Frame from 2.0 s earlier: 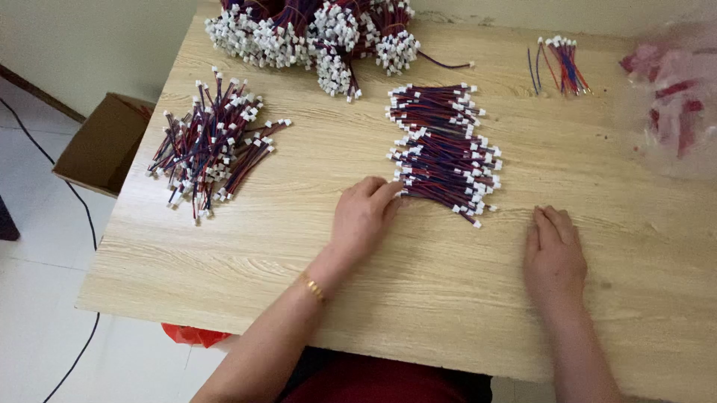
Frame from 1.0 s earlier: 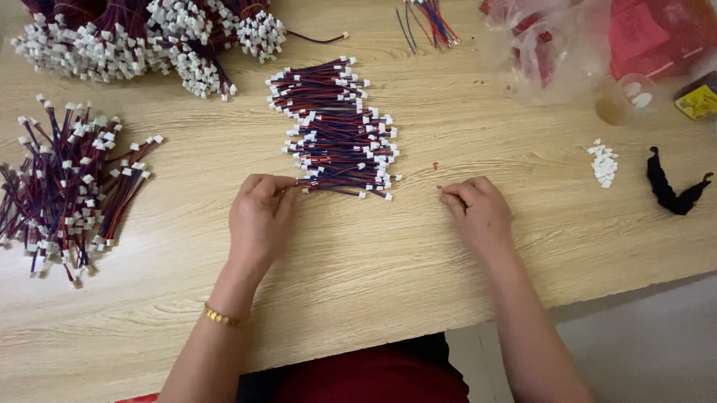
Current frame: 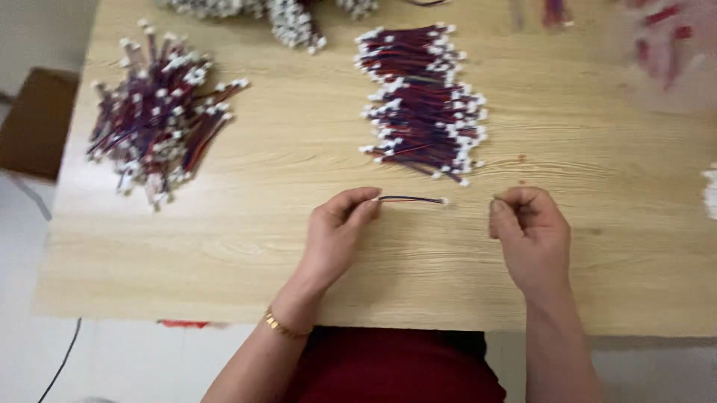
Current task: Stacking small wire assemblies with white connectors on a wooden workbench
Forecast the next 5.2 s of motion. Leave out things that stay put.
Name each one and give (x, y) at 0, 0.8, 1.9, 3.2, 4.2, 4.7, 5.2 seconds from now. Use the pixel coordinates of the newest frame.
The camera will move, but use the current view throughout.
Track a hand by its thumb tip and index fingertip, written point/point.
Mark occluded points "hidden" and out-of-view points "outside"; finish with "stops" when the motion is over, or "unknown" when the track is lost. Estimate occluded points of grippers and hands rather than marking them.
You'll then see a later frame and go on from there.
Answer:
red and blue wire with white connectors: (411, 199) (420, 200) (415, 219) (404, 235) (406, 241) stops
red and blue wire with white connectors: hidden hidden hidden hidden (413, 166) (421, 167) (432, 188)
left hand: (375, 204)/(376, 192) (367, 206)/(361, 188) (378, 218)/(372, 191) (379, 236)/(384, 217) (391, 157)/(390, 151) (385, 164)/(385, 157) (393, 192)/(386, 172)
right hand: (496, 206)/(504, 201) (389, 220)/(386, 209) (389, 223)/(389, 217) (388, 238)/(380, 231) (532, 172)/(530, 180) (466, 188)/(463, 182) (419, 204)/(418, 194)

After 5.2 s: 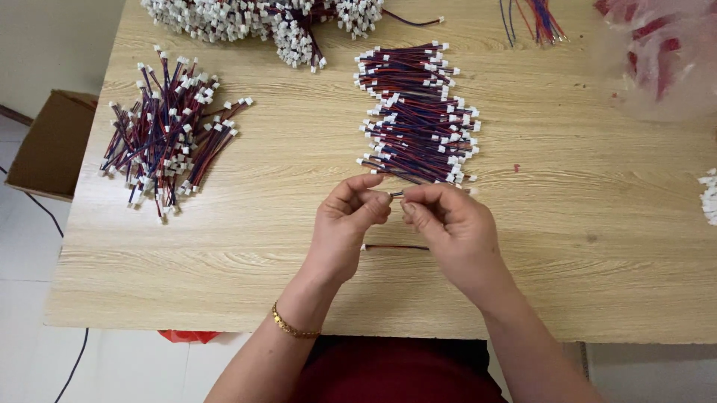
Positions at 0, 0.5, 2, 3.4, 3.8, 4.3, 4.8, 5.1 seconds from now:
red and blue wire with white connectors: (423, 194) (427, 197) (422, 217) stops
red and blue wire with white connectors: hidden hidden hidden (411, 172) (403, 171) (410, 193) (417, 209) (418, 215)
left hand: (386, 198)/(378, 179) (387, 202)/(379, 183) (388, 212)/(384, 188) (364, 171)/(363, 164) (358, 181)/(353, 170) (373, 191)/(375, 184) (381, 207)/(378, 184) (382, 206)/(380, 184)
right hand: (408, 207)/(407, 197) (416, 204)/(412, 197) (394, 219)/(391, 210) (513, 168)/(525, 174) (495, 176)/(496, 173) (391, 199)/(390, 190) (387, 212)/(390, 196) (382, 213)/(383, 205)

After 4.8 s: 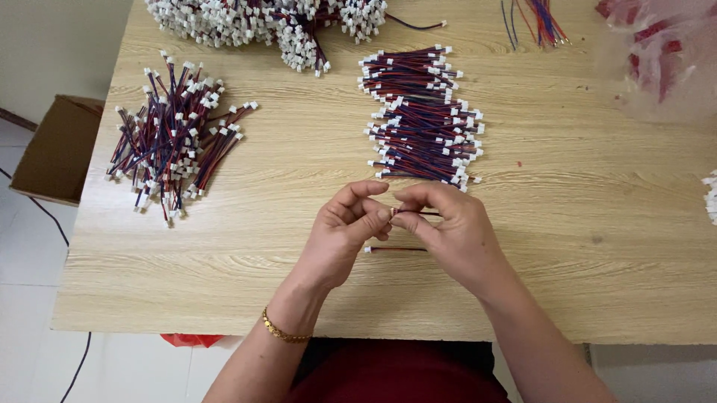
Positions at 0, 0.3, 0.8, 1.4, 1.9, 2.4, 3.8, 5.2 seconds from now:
red and blue wire with white connectors: (423, 213) (424, 219) (422, 230) (410, 241) stops
red and blue wire with white connectors: hidden hidden hidden hidden (406, 170) (411, 186) (420, 210) (425, 218)
left hand: (388, 211)/(384, 188) (389, 210)/(386, 188) (391, 229)/(391, 202) (374, 170)/(371, 156) (372, 168)/(371, 159) (375, 184)/(378, 177) (387, 202)/(382, 174) (391, 215)/(390, 184)
right hand: (394, 216)/(397, 200) (389, 217)/(390, 209) (397, 233)/(393, 227) (515, 181)/(521, 171) (525, 158)/(533, 166) (433, 200)/(426, 186) (392, 207)/(393, 202) (399, 223)/(398, 221)

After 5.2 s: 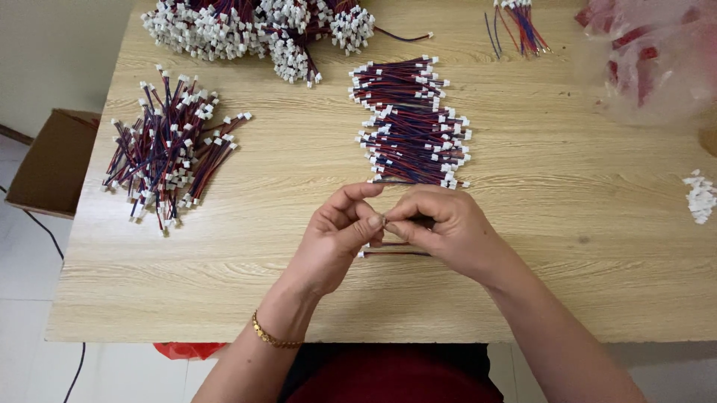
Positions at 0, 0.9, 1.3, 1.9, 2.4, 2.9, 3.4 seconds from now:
red and blue wire with white connectors: (412, 221) (413, 215) (413, 217) (414, 227) (410, 225) (419, 234) (414, 229)
left hand: (380, 219)/(378, 188) (377, 212)/(374, 186) (376, 212)/(371, 188) (383, 224)/(383, 199) (378, 217)/(373, 192) (384, 231)/(381, 205) (380, 230)/(376, 196)
right hand: (387, 226)/(386, 224) (386, 219)/(385, 210) (389, 217)/(385, 208) (388, 229)/(384, 221) (387, 222)/(383, 214) (393, 234)/(389, 229) (390, 232)/(381, 223)

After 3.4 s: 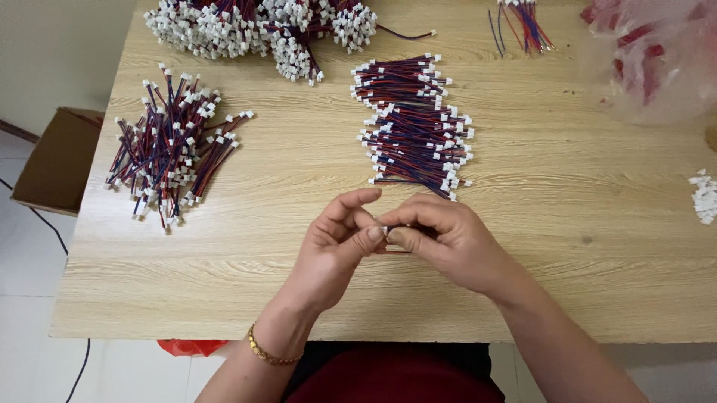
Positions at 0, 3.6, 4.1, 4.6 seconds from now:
clear plastic bag of red pieces: (651, 71) (674, 66) (656, 21) (650, 45)
right hand: (390, 231)/(381, 222) (679, 40)/(641, 39) outside (671, 27)/(670, 23)

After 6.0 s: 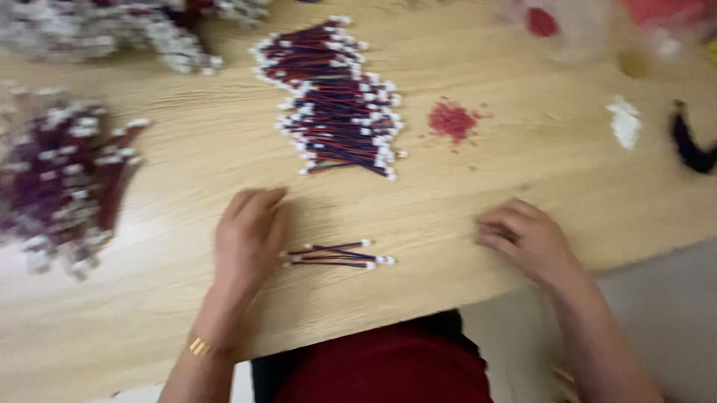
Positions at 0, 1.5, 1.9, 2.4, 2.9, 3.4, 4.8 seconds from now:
red and blue wire with white connectors: hidden hidden (333, 130) (328, 130) (330, 200) (341, 218) (339, 228)
left hand: (287, 210)/(287, 193) (295, 135)/(295, 126) (289, 134)/(289, 121) (285, 137)/(285, 131) (299, 214)/(293, 201) (301, 219)/(294, 196) (308, 144)/(308, 132)
right hand: (479, 234)/(480, 223) (489, 204)/(490, 204) (453, 210)/(454, 200) (428, 204)/(426, 194) (295, 213)/(290, 206) (302, 222)/(293, 215) (419, 179)/(412, 167)

